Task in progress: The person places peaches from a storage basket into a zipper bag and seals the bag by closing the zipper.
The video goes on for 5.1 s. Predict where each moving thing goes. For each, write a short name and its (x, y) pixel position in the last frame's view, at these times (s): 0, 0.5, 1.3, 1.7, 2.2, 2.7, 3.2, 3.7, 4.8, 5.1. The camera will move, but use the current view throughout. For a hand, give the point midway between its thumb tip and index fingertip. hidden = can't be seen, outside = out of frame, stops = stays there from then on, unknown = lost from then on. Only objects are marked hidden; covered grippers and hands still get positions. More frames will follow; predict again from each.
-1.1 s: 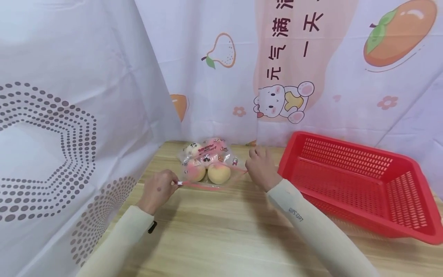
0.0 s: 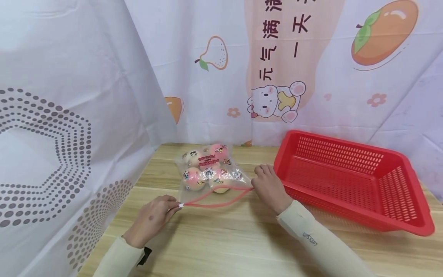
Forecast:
right hand: (254, 188) (205, 202) (181, 207) (183, 205) (183, 206) (184, 207) (184, 207) (187, 206) stops

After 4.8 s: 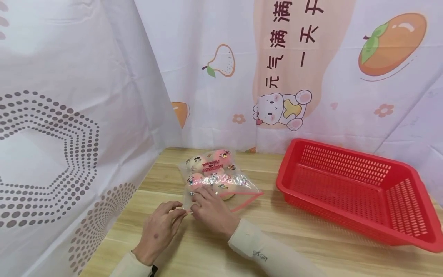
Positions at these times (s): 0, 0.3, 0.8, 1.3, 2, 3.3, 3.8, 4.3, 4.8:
right hand: (191, 212) (192, 212) (194, 211) (196, 210) (198, 211) (200, 211) (201, 210) (203, 209) (205, 209)

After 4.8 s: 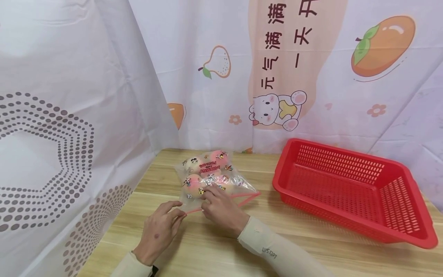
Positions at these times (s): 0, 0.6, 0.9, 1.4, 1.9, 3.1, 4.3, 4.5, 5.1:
right hand: (201, 210) (203, 210) (205, 209) (208, 208) (210, 208) (214, 205) (221, 205) (222, 205) (225, 205)

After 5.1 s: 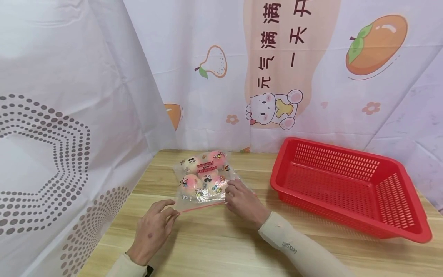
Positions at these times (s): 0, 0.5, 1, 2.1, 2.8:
right hand: (224, 204) (225, 203) (228, 202) (234, 201) (239, 198)

